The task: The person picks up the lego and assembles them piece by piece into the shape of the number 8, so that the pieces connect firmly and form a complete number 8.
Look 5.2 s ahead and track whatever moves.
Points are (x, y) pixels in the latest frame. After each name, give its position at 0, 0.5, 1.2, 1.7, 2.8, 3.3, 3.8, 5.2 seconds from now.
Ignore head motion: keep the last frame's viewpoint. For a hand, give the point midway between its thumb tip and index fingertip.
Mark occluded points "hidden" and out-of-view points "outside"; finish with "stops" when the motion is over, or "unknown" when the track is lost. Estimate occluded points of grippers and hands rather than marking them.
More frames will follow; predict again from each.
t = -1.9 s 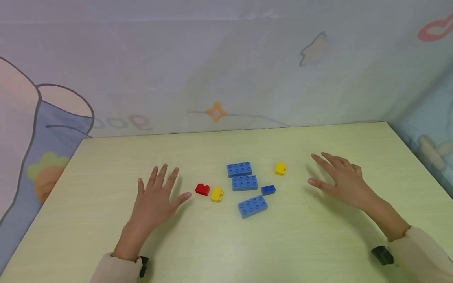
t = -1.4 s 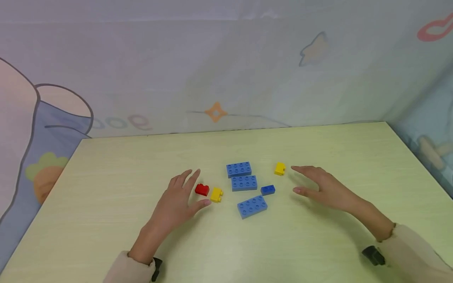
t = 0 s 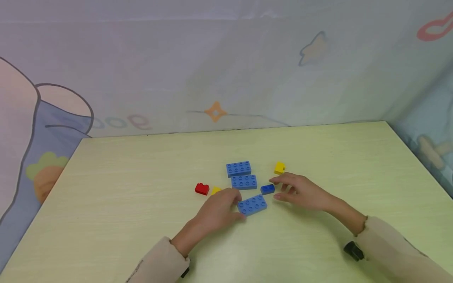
small dark blue lego brick: (268, 189) (268, 191) (269, 195) (271, 196) (263, 199) stops
right hand: (269, 187) (269, 190) (264, 192) (267, 194) (258, 196) stops

